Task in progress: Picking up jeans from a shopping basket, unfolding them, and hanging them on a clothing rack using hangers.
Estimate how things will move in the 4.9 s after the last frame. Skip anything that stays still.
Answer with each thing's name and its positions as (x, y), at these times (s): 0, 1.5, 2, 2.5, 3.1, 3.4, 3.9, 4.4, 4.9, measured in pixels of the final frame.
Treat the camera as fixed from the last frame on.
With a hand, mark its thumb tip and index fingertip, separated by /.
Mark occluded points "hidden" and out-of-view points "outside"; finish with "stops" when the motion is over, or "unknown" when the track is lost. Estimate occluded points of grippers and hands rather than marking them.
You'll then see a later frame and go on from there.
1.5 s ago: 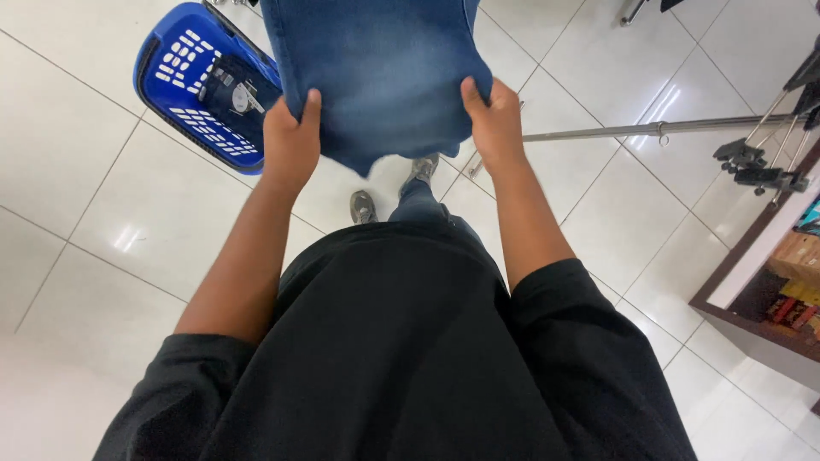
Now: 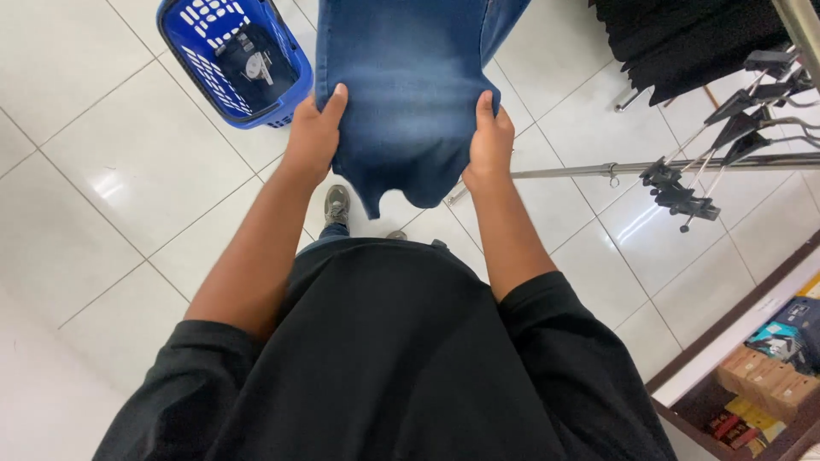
faded blue jeans on a clip hanger: (407, 83) (392, 107) (390, 107) (392, 109) (387, 109) (391, 101) stops
left hand: (340, 79)/(354, 99) (342, 108)/(340, 137) (310, 103)/(312, 135) (337, 124)/(327, 148) (313, 136)/(317, 153) (325, 115)/(318, 143) (299, 100)/(303, 122) (340, 132)/(329, 152) (299, 112)/(303, 135)
right hand: (486, 85)/(478, 92) (427, 140)/(424, 146) (437, 152)/(438, 150) (413, 152)/(408, 173) (397, 163)/(401, 163) (421, 156)/(410, 171) (425, 165)/(418, 169) (410, 159)/(408, 173) (422, 170)/(418, 172)

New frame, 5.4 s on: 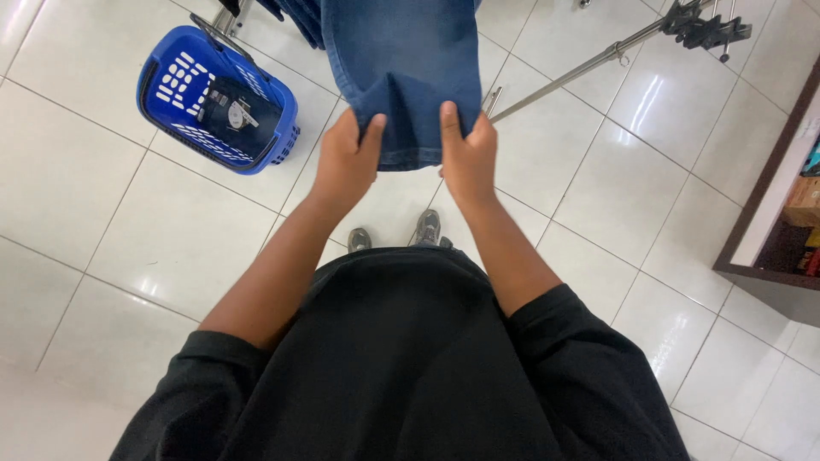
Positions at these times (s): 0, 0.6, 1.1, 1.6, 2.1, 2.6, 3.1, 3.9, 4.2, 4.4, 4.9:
faded blue jeans on a clip hanger: (404, 61) (402, 58) (397, 45) (391, 18) outside outside outside outside outside outside (464, 2)
left hand: (375, 114)/(374, 134) (351, 121)/(356, 139) (402, 111)/(391, 90) (330, 93)/(335, 105) (351, 92)/(349, 92) (434, 80)/(432, 76) (492, 2)/outside outside/(426, 3) (429, 18)/(419, 48) (416, 50)/(423, 66) (431, 54)/(432, 69)
right hand: (448, 101)/(443, 124) (443, 112)/(440, 131) (423, 95)/(408, 129) (434, 93)/(429, 118) (486, 175)/(482, 182) (556, 227)/(554, 233) (583, 190)/(573, 200) (565, 164)/(557, 173) (545, 87)/(531, 86) (523, 46)/(520, 59) (504, 57)/(490, 72)

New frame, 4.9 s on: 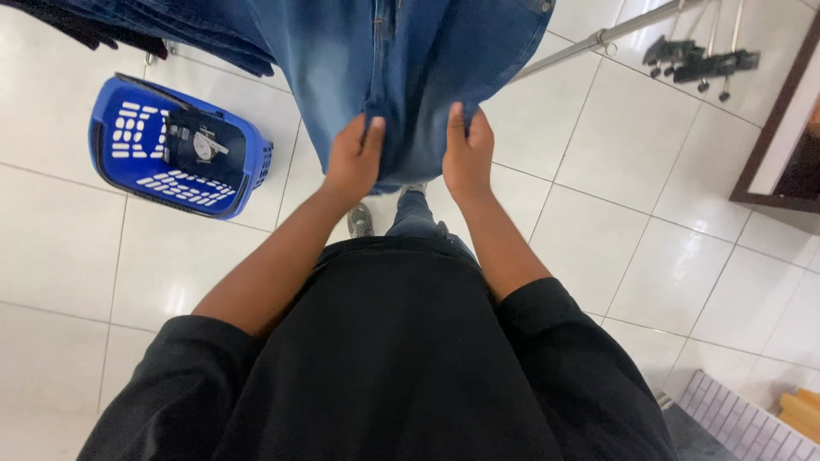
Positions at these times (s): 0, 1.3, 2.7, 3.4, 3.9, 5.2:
faded blue jeans on a clip hanger: (397, 70) (394, 107) (391, 131) (429, 140) (460, 152) (459, 168)
left hand: (375, 121)/(381, 131) (312, 125)/(326, 120) (321, 154)/(331, 178) (371, 173)/(381, 184) (449, 198)/(440, 214) (388, 200)/(392, 218)
right hand: (460, 109)/(447, 120) (486, 155)/(482, 145) (476, 182)/(465, 206) (498, 195)/(489, 194) (485, 209)/(482, 215) (528, 199)/(515, 202)

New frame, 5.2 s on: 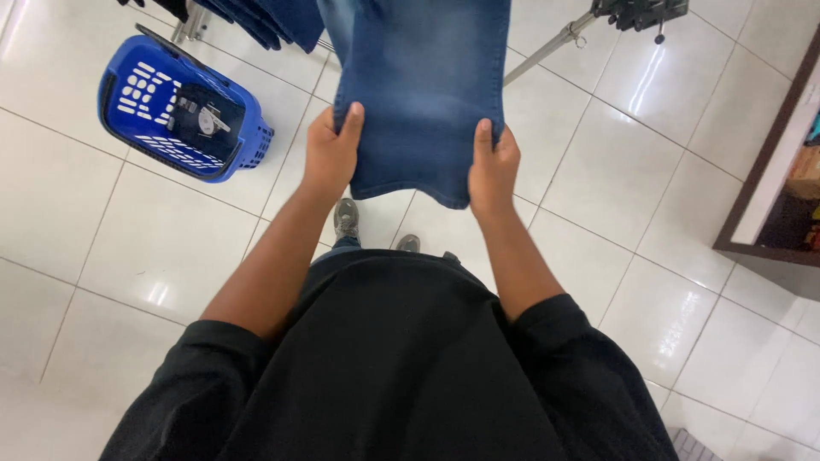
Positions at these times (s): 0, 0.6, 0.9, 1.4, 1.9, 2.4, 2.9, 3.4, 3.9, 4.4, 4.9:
faded blue jeans on a clip hanger: (420, 74) (425, 79) (420, 76) (419, 64) (399, 49) (383, 14) outside outside outside outside outside
left hand: (353, 105)/(357, 130) (413, 131)/(405, 158) (352, 100)/(348, 134) (406, 124)/(394, 137) (341, 84)/(346, 109) (349, 79)/(348, 110) (306, 40)/(310, 69) outside outside outside outside
right hand: (486, 124)/(476, 135) (433, 128)/(436, 156) (488, 119)/(485, 149) (415, 121)/(417, 137) (453, 98)/(449, 110) (379, 85)/(381, 109) (436, 40)/(427, 65) outside outside outside outside

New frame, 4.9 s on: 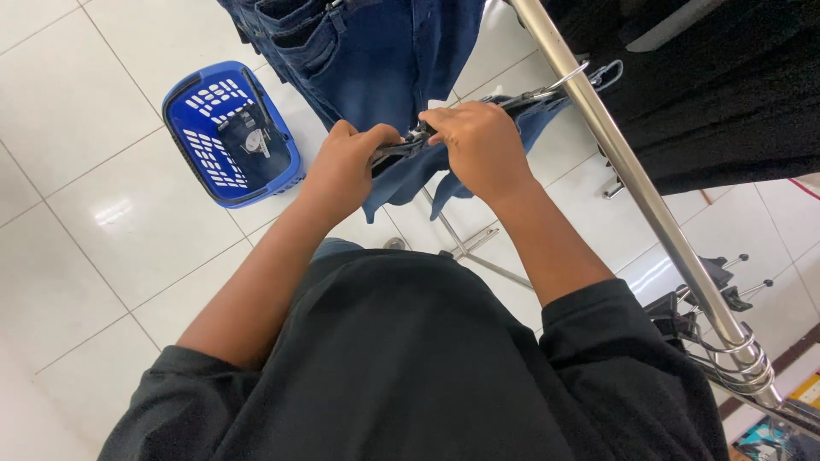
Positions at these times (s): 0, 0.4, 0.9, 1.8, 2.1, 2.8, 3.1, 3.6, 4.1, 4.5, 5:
faded blue jeans on a clip hanger: (442, 154) (455, 129) (470, 137) (522, 126) (478, 99) (409, 55) (404, 11) outside stops
left hand: (369, 155)/(400, 141) (380, 156)/(396, 147) (384, 156)/(383, 143) (494, 106)/(489, 97) (461, 57)/(449, 50) outside/(402, 4) outside outside outside outside outside
right hand: (428, 140)/(428, 123) (430, 149)/(424, 135) (683, 108)/(671, 101) (644, 124)/(630, 173) (648, 123)/(630, 171) (652, 136)/(626, 158) (656, 138)/(633, 158) (716, 207)/(687, 214) (683, 224)/(669, 216) outside outside

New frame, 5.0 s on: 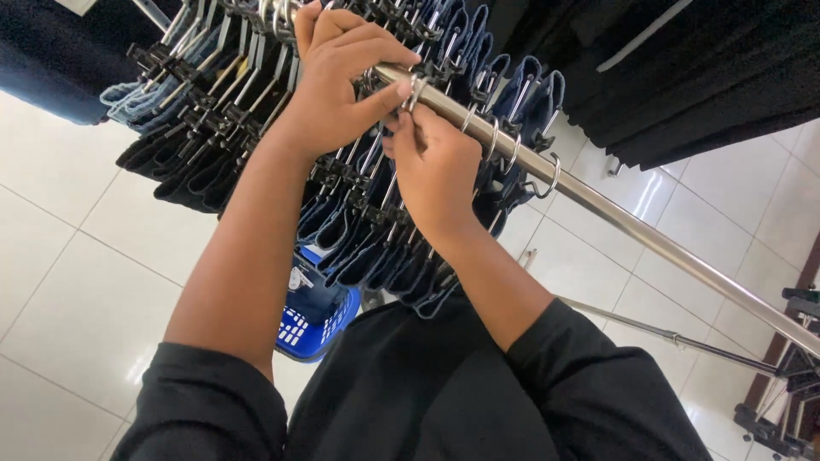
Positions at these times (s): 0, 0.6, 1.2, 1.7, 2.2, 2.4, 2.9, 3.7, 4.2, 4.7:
faded blue jeans on a clip hanger: (507, 195) (507, 195) (507, 195) (507, 195) (507, 195) (507, 195) (507, 195) (507, 195) (507, 195) (493, 206)
dark blue jeans on a clip hanger: (489, 173) (489, 173) (489, 173) (489, 173) (489, 173) (489, 173) (489, 173) (450, 186) (426, 191) (437, 195)
dark blue jeans on a clip hanger: (477, 147) (477, 147) (435, 182) (404, 177) (403, 171) (408, 172) (416, 175) (433, 184) (412, 186) (423, 190)
dark blue jeans on a clip hanger: (423, 166) (423, 166) (409, 170) (377, 165) (379, 161) (383, 163) (390, 168) (404, 177) (390, 181) (403, 183)
dark denim jeans on a clip hanger: (384, 160) (377, 157) (379, 156) (356, 164) (356, 159) (360, 158) (371, 166) (382, 173) (371, 178) (383, 180)
left hand: (411, 91)/(417, 64) (401, 67)/(416, 65) (405, 68)/(419, 70) (430, 92)/(425, 68) (435, 104)/(419, 69) (435, 107)/(430, 71) (456, 95)/(461, 84) (468, 99)/(459, 96) (476, 120)/(468, 86) (472, 124)/(464, 85)
right hand: (401, 116)/(388, 108) (411, 140)/(405, 136) (445, 158)/(454, 132) (405, 108)/(402, 94) (416, 120)/(412, 107) (424, 120)/(437, 145) (419, 135)/(434, 153) (469, 169)/(471, 157) (449, 175)/(456, 152) (504, 184)/(506, 188)

